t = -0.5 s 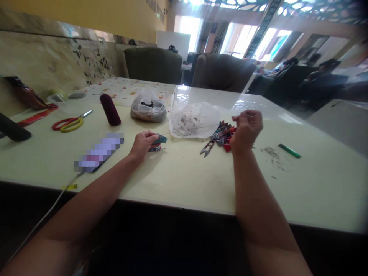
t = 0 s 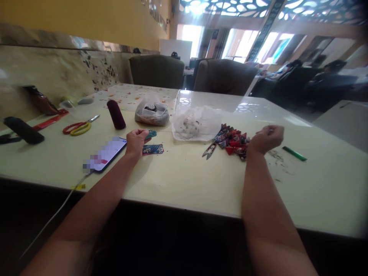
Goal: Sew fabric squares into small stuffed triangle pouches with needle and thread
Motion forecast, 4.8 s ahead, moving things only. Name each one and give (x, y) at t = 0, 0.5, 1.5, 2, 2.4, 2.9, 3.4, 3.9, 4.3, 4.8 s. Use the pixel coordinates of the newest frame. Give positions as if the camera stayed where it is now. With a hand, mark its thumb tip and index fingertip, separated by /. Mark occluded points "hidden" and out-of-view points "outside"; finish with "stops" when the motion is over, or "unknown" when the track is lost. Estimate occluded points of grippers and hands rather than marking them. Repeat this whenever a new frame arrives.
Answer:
teal patterned fabric pouch: (150, 135) (155, 135) (171, 145) (172, 146) (173, 147) (173, 147) (174, 147) (172, 148) stops
sewing needle with thread: (260, 132) (240, 127) (175, 144) stops
left hand: (149, 130)/(147, 132) (153, 131)/(150, 131) (172, 142)/(169, 142) (173, 144)/(170, 144) (174, 144)/(171, 145) (175, 144)/(171, 145) (175, 143)/(172, 145) (173, 143)/(171, 145) (173, 144)/(170, 145) (174, 145)/(172, 147)
right hand: (268, 133)/(268, 130) (245, 121)/(244, 122) (177, 145)/(178, 149) (177, 145)/(177, 149) (176, 146)/(175, 147) (177, 146)/(174, 147) (177, 146)/(175, 148) (176, 146)/(174, 147) (176, 147)/(175, 148) (175, 147)/(176, 149)

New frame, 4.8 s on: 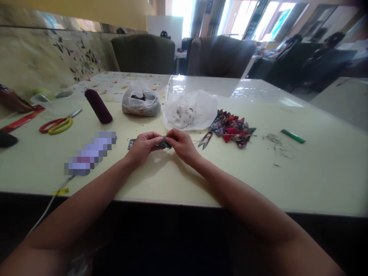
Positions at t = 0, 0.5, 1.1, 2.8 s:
teal patterned fabric pouch: (164, 143) (165, 143) (167, 145) (142, 128)
sewing needle with thread: (165, 138) (165, 138) (166, 134) (239, 112)
left hand: (165, 137)/(162, 140) (167, 139)/(165, 141) (167, 142)/(165, 147) (139, 123)/(138, 125)
right hand: (166, 139)/(168, 141) (166, 139)/(167, 138) (170, 133)/(169, 140) (242, 108)/(242, 108)

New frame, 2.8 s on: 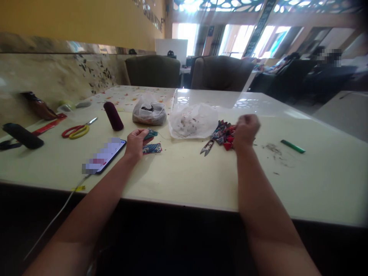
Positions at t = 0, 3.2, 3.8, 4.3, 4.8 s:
teal patterned fabric pouch: (151, 135) hidden (164, 148) stops

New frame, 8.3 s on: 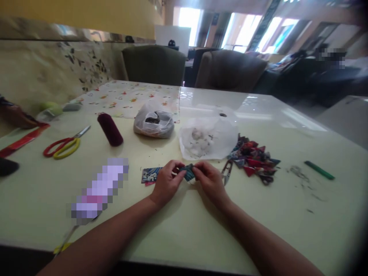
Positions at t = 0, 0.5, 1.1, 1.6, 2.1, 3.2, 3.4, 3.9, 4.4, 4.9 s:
teal patterned fabric pouch: (188, 172) (190, 171) (189, 171) (190, 172) (190, 172) (182, 169) (183, 170) (189, 176) (190, 185) (188, 184)
sewing needle with thread: hidden hidden hidden hidden hidden (190, 171) (193, 171) (197, 167) (198, 170) (195, 173)
left hand: (185, 171)/(184, 168) (186, 170)/(183, 166) (186, 169)/(183, 165) (187, 170)/(183, 168) (186, 171)/(183, 168) (190, 173)/(184, 174) (191, 175)/(186, 175) (194, 182)/(191, 180) (194, 191)/(192, 187) (192, 191)/(190, 190)
right hand: (193, 167)/(194, 172) (194, 167)/(195, 171) (195, 166)/(195, 170) (193, 168)/(193, 172) (193, 169)/(193, 172) (191, 172)/(193, 179) (195, 167)/(196, 174) (200, 164)/(200, 167) (199, 166)/(200, 170) (198, 171)/(199, 178)

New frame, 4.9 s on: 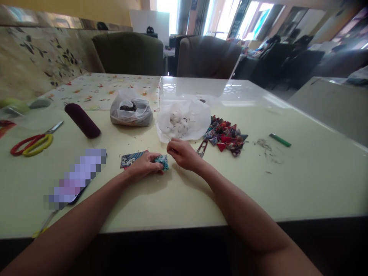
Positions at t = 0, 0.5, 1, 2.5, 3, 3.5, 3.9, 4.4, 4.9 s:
teal patterned fabric pouch: (162, 162) (162, 162) (155, 152) (126, 134) (113, 142) (90, 157) (182, 148) (175, 156) (175, 156)
sewing needle with thread: (168, 152) (173, 144) (163, 155) (172, 145) (189, 135) (193, 130) (188, 146) (179, 152) (181, 148)
left hand: (165, 168)/(164, 167) (165, 167)/(164, 166) (163, 154)/(161, 155) (121, 126)/(120, 128) unknown
right hand: (171, 150)/(173, 156) (176, 140)/(175, 145) (162, 156)/(166, 160) (173, 146)/(174, 148) (190, 135)/(190, 136) (193, 134)/(191, 135) (191, 143)/(178, 139) (179, 152)/(172, 144) (184, 150)/(180, 145)

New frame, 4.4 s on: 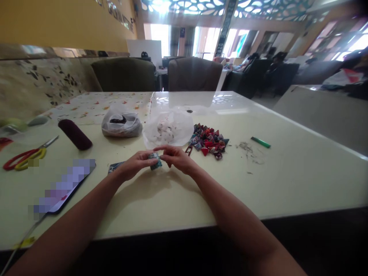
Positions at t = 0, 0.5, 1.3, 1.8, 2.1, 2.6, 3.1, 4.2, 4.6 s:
teal patterned fabric pouch: (155, 161) (155, 161) (151, 155) (156, 156) (158, 159) stops
sewing needle with thread: (160, 157) (161, 153) (179, 140) (161, 153) (162, 156) stops
left hand: (159, 161)/(159, 164) (158, 161)/(160, 163) (156, 154)/(154, 156) (159, 157)/(159, 157) (160, 160)/(161, 160) stops
right hand: (159, 157)/(154, 150) (163, 155)/(161, 150) (180, 140)/(181, 142) (162, 157)/(160, 155) (158, 157)/(158, 155) (159, 158)/(161, 159) stops

